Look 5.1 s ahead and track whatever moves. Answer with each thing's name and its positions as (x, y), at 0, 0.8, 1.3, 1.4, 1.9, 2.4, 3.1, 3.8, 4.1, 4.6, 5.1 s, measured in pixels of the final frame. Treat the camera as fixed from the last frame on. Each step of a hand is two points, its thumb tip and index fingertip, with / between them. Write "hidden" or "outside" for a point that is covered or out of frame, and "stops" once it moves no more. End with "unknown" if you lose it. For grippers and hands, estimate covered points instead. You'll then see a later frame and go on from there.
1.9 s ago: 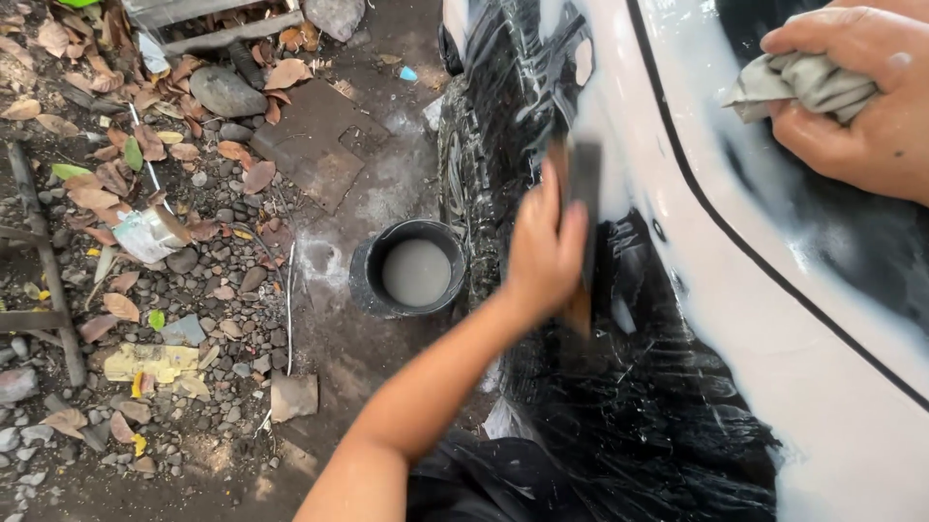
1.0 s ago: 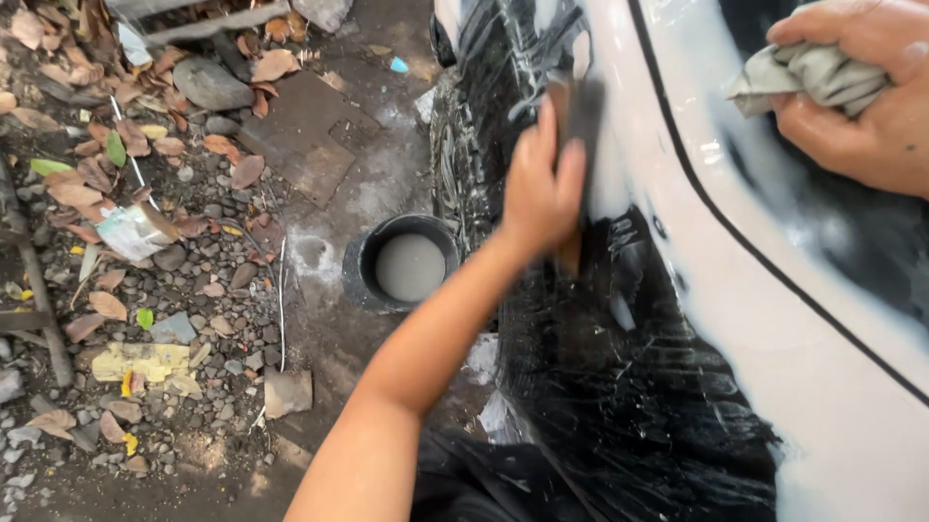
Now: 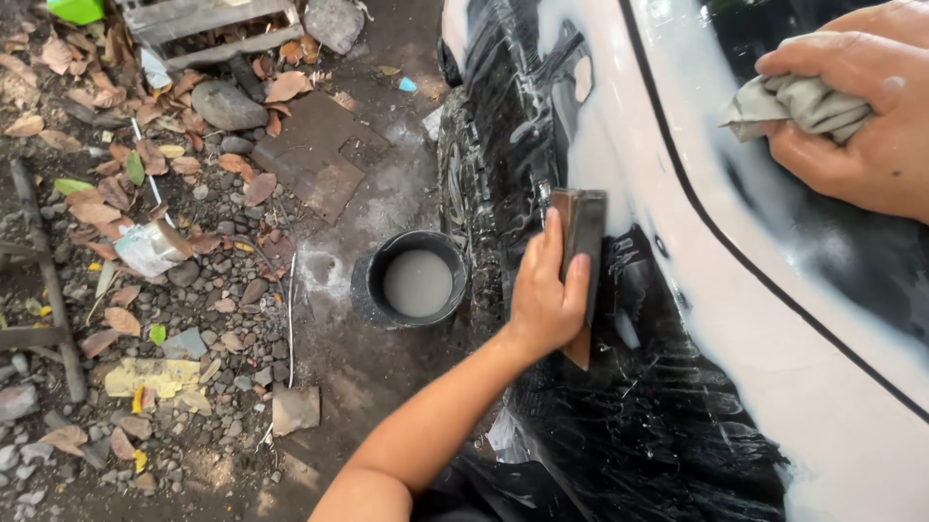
wooden sanding block with sandpaper: (581, 274) (571, 252) (554, 165) (577, 253) (564, 221) (544, 165) (550, 210) (558, 208) (569, 272) (546, 184) (537, 158)
crumpled grey rag: (798, 107) (785, 101) (800, 92) (809, 100) (799, 100) (785, 105) (801, 90) (780, 100) (757, 103) (761, 97) (743, 91)
left hand: (575, 221)/(540, 172) (570, 221)/(538, 167) (560, 159)/(524, 118) (570, 211)/(536, 164) (570, 205)/(542, 155) (553, 162)/(516, 117) (554, 180)/(518, 132) (565, 196)/(532, 143) (566, 222)/(533, 168) (553, 165)/(518, 117) (542, 146)/(507, 111)
right hand: (775, 113)/(772, 61) (760, 112)/(760, 69) (784, 109)/(790, 73) (785, 109)/(795, 71) (785, 113)/(793, 72) (769, 119)/(774, 74) (778, 115)/(781, 72) (763, 118)/(766, 72) (744, 104)/(749, 51) (746, 110)/(749, 61) (728, 106)/(728, 52)

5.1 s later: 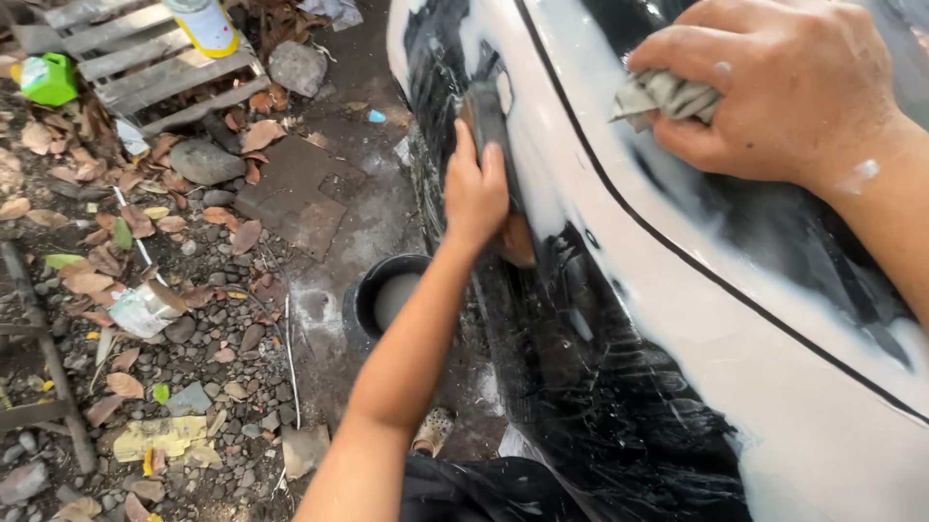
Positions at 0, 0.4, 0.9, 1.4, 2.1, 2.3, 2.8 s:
wooden sanding block with sandpaper: (498, 174) (506, 193) (545, 296) (525, 261) (532, 295) (508, 187) (534, 253)
crumpled grey rag: (668, 99) (688, 115) (731, 112) (725, 117) (723, 124) (721, 116) (688, 151)
left hand: (501, 161)/(465, 131) (505, 178)/(468, 148) (536, 258)/(500, 213) (529, 247)/(492, 195) (537, 266)/(497, 215) (517, 185)/(475, 145) (527, 207)/(482, 164)
right hand: (657, 113)/(649, 65) (683, 127)/(674, 89) (717, 128)/(712, 87) (714, 131)/(703, 96) (717, 132)/(705, 91) (712, 129)/(707, 90) (673, 181)/(681, 129)

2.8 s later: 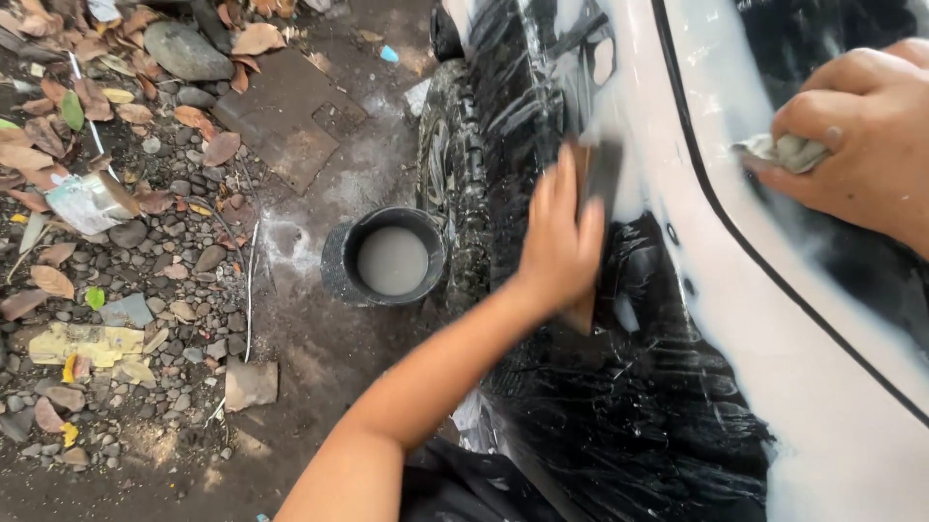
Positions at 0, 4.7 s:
wooden sanding block with sandpaper: (591, 232) (576, 163)
left hand: (594, 184)/(555, 132) (580, 153)/(548, 103)

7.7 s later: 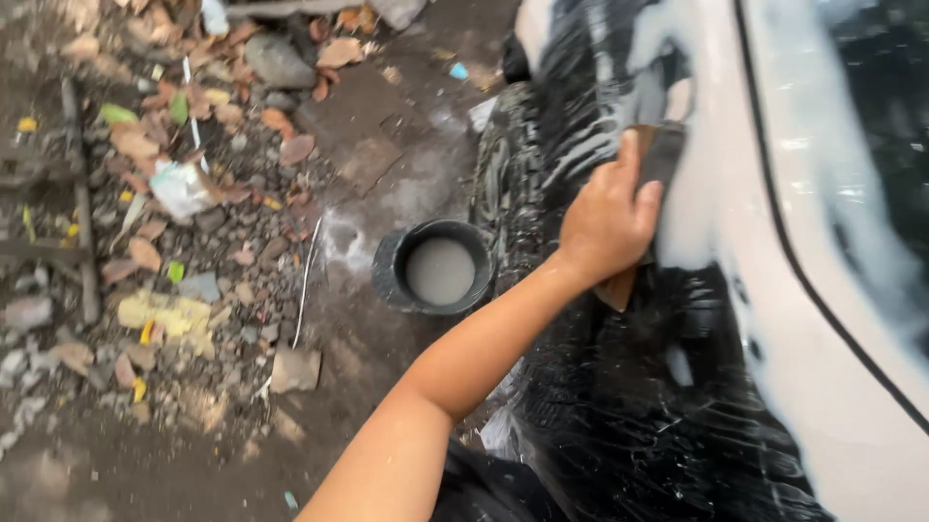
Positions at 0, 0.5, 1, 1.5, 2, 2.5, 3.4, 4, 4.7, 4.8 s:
wooden sanding block with sandpaper: (640, 212) (637, 208) (625, 181) (634, 127) (655, 236) (633, 199) (636, 123) (655, 253) (645, 243) (634, 197)
crumpled grey rag: hidden hidden hidden (798, 182) (821, 193) (812, 183) (789, 172) (807, 171) (814, 166) (797, 170)
left hand: (654, 189)/(621, 132) (653, 189)/(624, 132) (646, 160)/(617, 103) (652, 127)/(625, 78) (655, 175)/(629, 116) (648, 170)/(623, 109) (652, 115)/(625, 61) (667, 206)/(644, 141) (651, 189)/(622, 131) (649, 165)/(621, 105)

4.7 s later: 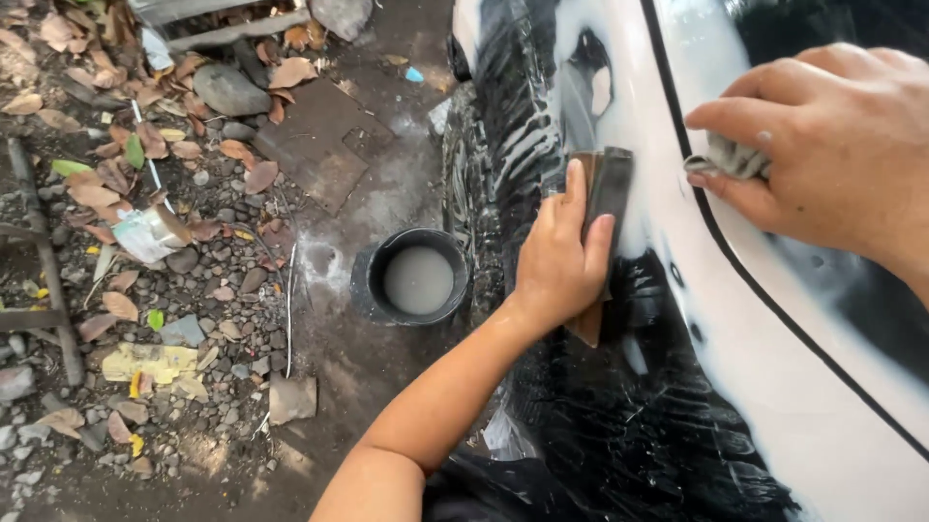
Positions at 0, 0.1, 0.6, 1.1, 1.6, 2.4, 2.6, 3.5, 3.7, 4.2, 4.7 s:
wooden sanding block with sandpaper: (597, 242) (580, 198) (557, 112) (579, 192) (591, 192) (571, 159) (578, 151) (598, 238) (571, 121) (586, 187) (582, 234)
crumpled grey rag: (732, 157) (717, 162) (711, 162) (714, 169) (703, 166) (701, 168) (712, 171) (728, 179) (722, 173) (717, 176) (724, 175)
left hand: (593, 190)/(559, 135) (589, 166)/(554, 109) (573, 98)/(536, 50) (571, 134)/(532, 88) (598, 143)/(568, 79) (580, 129)/(549, 68) (577, 110)/(543, 58) (606, 188)/(572, 121) (587, 111)/(552, 58) (584, 135)/(547, 85) (587, 180)/(551, 120)
right hand: (690, 180)/(701, 119) (689, 181)/(696, 121) (682, 186)/(689, 128) (684, 187)/(695, 126) (681, 188)/(688, 131) (673, 190)/(680, 133) (678, 182)/(686, 125) (690, 192)/(698, 141) (687, 191)/(694, 138) (683, 192)/(691, 133) (688, 196)/(697, 139)

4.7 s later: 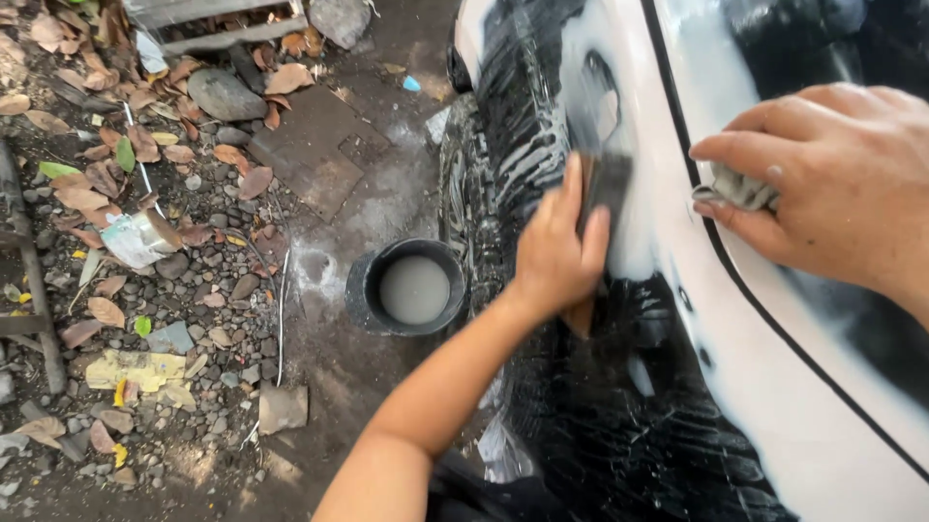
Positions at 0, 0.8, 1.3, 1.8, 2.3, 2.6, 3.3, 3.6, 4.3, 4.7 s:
wooden sanding block with sandpaper: (592, 239) (608, 172) (584, 136) (589, 167) (607, 230) (618, 207) (569, 122) (560, 121) (652, 117) (730, 114)
crumpled grey rag: (737, 187) (748, 178) (740, 190) (738, 178) (730, 190) (737, 185) (731, 187) (730, 189) (752, 144) (814, 122)
left hand: (598, 186)/(564, 125) (621, 146)/(593, 83) (598, 125)/(563, 70) (593, 138)/(554, 89) (602, 166)/(565, 111) (614, 151)/(576, 86) (580, 100)/(539, 57) (580, 107)/(542, 59) unknown
right hand: (701, 207)/(712, 152) (712, 201)/(716, 144) (698, 203)/(711, 149) (703, 192)/(712, 140) (692, 203)/(701, 151) (695, 193)/(709, 142) (694, 200)/(705, 148) (693, 200)/(705, 149) (711, 171)/(756, 42) (721, 127)/(778, 57)

